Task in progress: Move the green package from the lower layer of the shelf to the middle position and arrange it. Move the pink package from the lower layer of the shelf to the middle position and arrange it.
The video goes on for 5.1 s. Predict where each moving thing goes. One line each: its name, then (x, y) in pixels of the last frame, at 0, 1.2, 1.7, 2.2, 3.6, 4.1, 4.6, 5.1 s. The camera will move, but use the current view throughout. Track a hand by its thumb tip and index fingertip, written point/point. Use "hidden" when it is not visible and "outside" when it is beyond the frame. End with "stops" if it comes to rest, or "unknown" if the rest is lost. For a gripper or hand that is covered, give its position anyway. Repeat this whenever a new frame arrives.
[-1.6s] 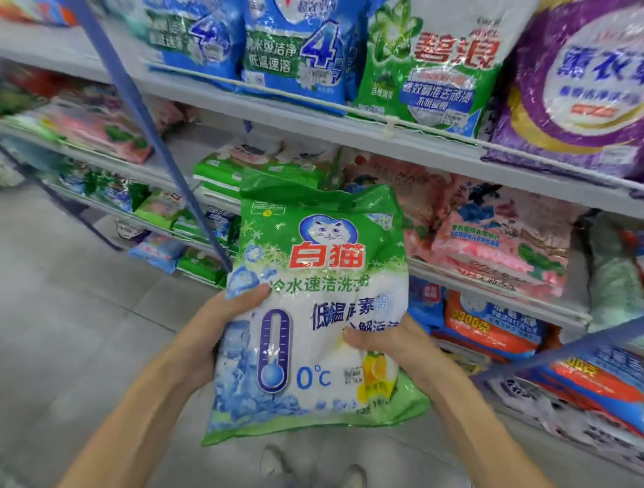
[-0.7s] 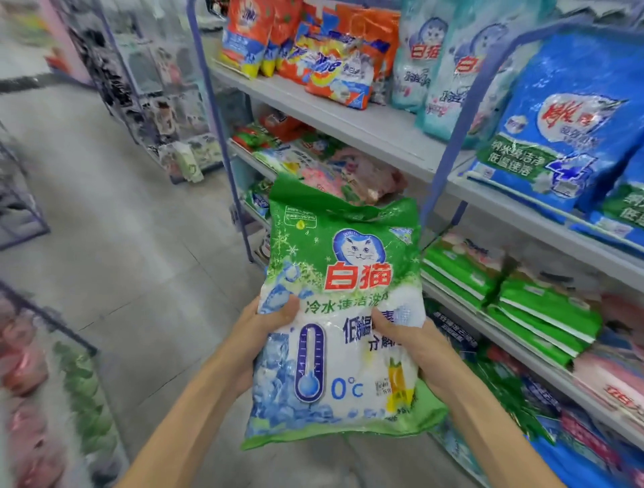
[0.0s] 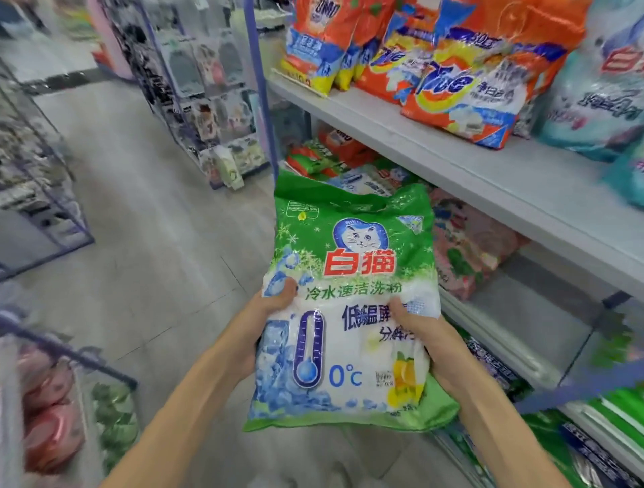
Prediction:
green and white detergent bag: (352, 307) (297, 193) (323, 196) (374, 181) stops
pink spouted soap powder pouch: (473, 239) (473, 239) (473, 239) (473, 239) (452, 238) (452, 246) (414, 262) (340, 292)
left hand: (299, 283)/(311, 290) (288, 185)/(297, 195) (318, 189)/(326, 194) (377, 168)/(378, 169) (428, 210)/(408, 219) (421, 223)/(427, 227) (400, 225)/(415, 227) (337, 238)/(358, 251)
right hand: (391, 302)/(380, 294) (318, 212)/(326, 216) unknown

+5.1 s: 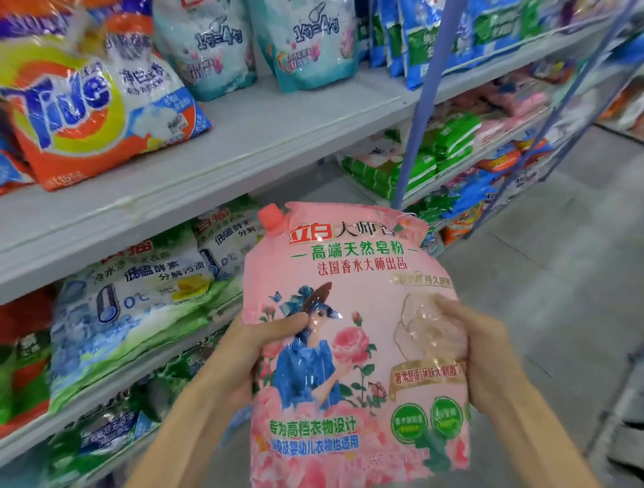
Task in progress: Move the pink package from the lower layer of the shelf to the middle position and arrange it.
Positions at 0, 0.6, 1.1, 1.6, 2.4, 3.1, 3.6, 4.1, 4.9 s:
pink spouted soap powder pouch: (357, 347) (558, 335) (636, 236) outside (613, 109) (567, 116) (545, 117) (469, 112) (495, 97)
left hand: (313, 330)/(309, 312) (528, 311)/(496, 281) (617, 205)/(582, 198) (641, 129)/(613, 138) (619, 94)/(577, 108) (556, 122)/(534, 126) (532, 113)/(519, 114) (458, 97)/(439, 103) (504, 112)/(495, 93)
right hand: (422, 311)/(401, 305) outside/(619, 306) outside outside (627, 91)/(603, 100) (581, 97)/(570, 101) (558, 96)/(542, 100) (482, 92)/(474, 96) (498, 113)/(491, 94)

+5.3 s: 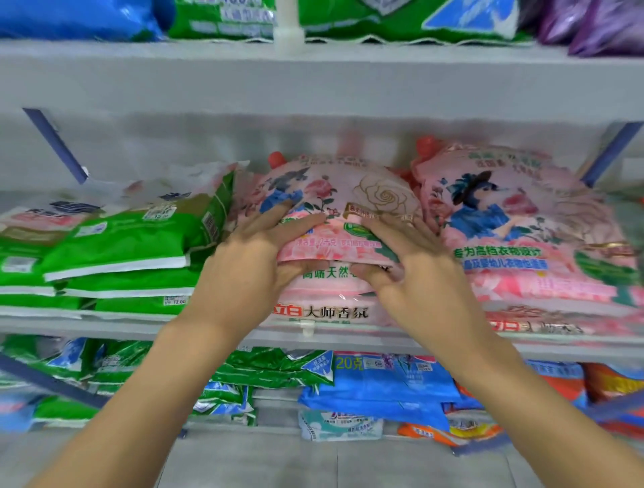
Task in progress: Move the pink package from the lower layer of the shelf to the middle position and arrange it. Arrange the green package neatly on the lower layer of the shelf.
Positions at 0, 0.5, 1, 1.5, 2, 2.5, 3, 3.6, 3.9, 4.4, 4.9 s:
pink spouted soap powder pouch: (330, 216) (327, 247) stops
left hand: (327, 261)/(324, 209) (312, 351)/(288, 276) outside unknown
right hand: (356, 268)/(366, 217) (396, 342)/(408, 266) unknown

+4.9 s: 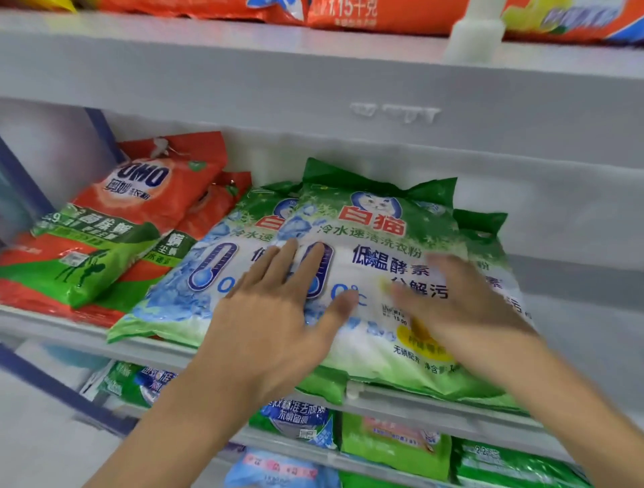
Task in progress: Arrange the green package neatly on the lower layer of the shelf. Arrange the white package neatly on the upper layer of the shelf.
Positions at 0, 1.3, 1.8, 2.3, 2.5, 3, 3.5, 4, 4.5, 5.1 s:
green and white detergent bag: (367, 277) (364, 281) (350, 279) (350, 279) (350, 279) (350, 279) hidden hidden hidden hidden
left hand: (356, 289)/(327, 230) (316, 366)/(327, 274) (342, 414)/(298, 291) unknown
right hand: (391, 276)/(421, 240) (437, 405)/(431, 303) (500, 423)/(495, 319) unknown

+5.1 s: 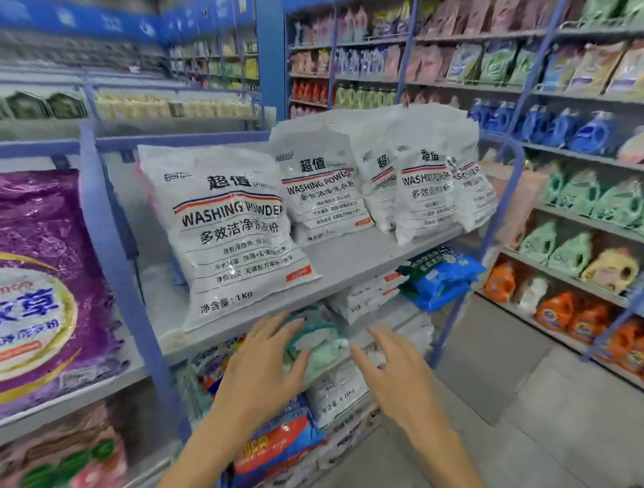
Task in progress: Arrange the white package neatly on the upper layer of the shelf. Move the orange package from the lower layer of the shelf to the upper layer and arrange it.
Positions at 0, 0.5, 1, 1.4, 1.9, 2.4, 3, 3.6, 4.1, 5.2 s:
white washing powder bag: (231, 231) (231, 231) (226, 233) (280, 228) (324, 214) (318, 219) (314, 204) (307, 192) stops
small orange Tide bag: (214, 362) (214, 362) (214, 362) (214, 362) (214, 362) (214, 362) (214, 362) (214, 362) (214, 362) (237, 344)
left hand: (311, 346)/(302, 314) (251, 262)/(194, 245) (249, 255)/(224, 240) (300, 245)/(277, 236) (337, 206)/(321, 201) (328, 194)/(318, 200) (357, 239)/(318, 216) (342, 312)/(315, 288) (319, 427)/(293, 406) (227, 375)/(206, 374)
right hand: (352, 341)/(363, 322) (298, 245)/(305, 226) (270, 255)/(275, 230) (328, 244)/(328, 220) (368, 195)/(369, 190) (371, 188)/(371, 188) (362, 210)/(379, 194) (386, 278)/(383, 258) (377, 373)/(372, 358) (269, 344)/(273, 332)

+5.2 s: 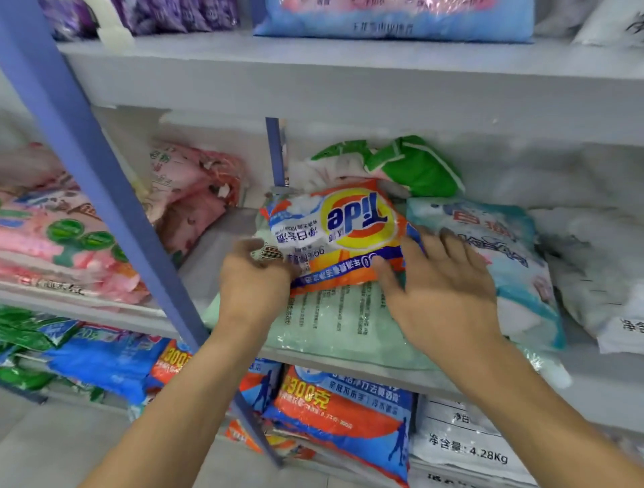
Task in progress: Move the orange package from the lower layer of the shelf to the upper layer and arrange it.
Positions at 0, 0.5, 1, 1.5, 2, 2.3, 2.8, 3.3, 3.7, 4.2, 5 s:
small orange Tide bag: (337, 233) (354, 289) (415, 374) hidden hidden hidden hidden hidden hidden outside outside
left hand: (295, 266)/(273, 247) (384, 372)/(378, 342) (300, 330)/(371, 356) unknown
right hand: (384, 262)/(407, 254) (362, 306)/(351, 309) (449, 379)/(404, 332) unknown

